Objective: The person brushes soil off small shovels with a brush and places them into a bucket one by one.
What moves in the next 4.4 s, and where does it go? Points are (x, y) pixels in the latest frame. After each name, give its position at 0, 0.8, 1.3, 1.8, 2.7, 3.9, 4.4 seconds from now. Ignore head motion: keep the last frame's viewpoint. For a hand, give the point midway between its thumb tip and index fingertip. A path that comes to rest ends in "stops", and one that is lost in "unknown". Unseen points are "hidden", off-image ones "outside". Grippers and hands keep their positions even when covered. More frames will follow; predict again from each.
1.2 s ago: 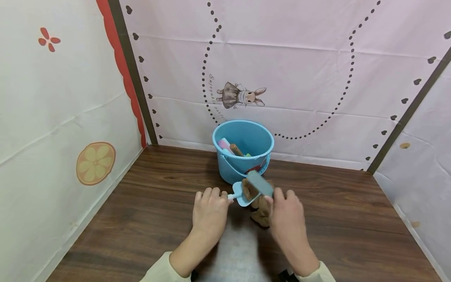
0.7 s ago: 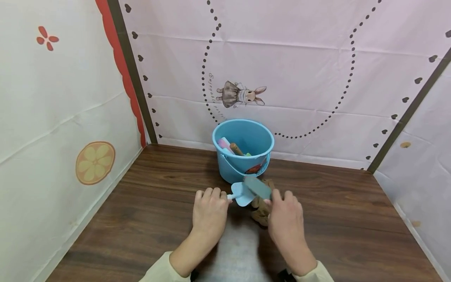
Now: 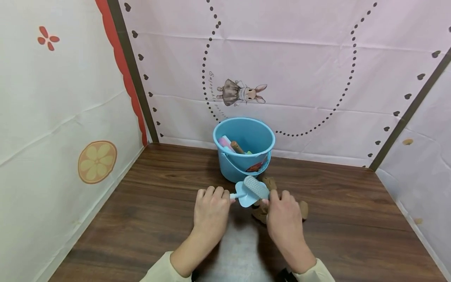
gray-blue cleaning brush: (258, 189) (267, 183) (253, 190) (250, 190) (277, 175) (272, 178) (243, 195)
left hand: (222, 198) (222, 195) (222, 188) (223, 188) (224, 193) (231, 206) (231, 203)
right hand: (258, 200) (267, 197) (256, 202) (253, 203) (276, 191) (270, 193) (247, 207)

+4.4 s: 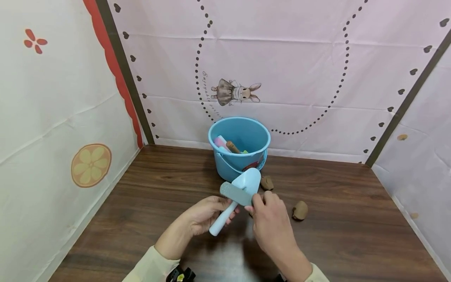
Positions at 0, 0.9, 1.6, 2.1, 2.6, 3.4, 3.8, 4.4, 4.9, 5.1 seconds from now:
light blue small shovel: (236, 201) (235, 202) (236, 202) (235, 202) (238, 201) (235, 189) (240, 151) (246, 139) (246, 150) (246, 151)
gray-blue cleaning brush: (238, 195) (246, 190) (245, 191) (240, 193) (272, 175) (274, 175) (272, 176) stops
left hand: (227, 204) (226, 204) (225, 205) (224, 205) (226, 206) (223, 193) (225, 158) (231, 137) (235, 140) (236, 140)
right hand: (243, 207) (250, 201) (248, 204) (244, 207) (270, 192) stops

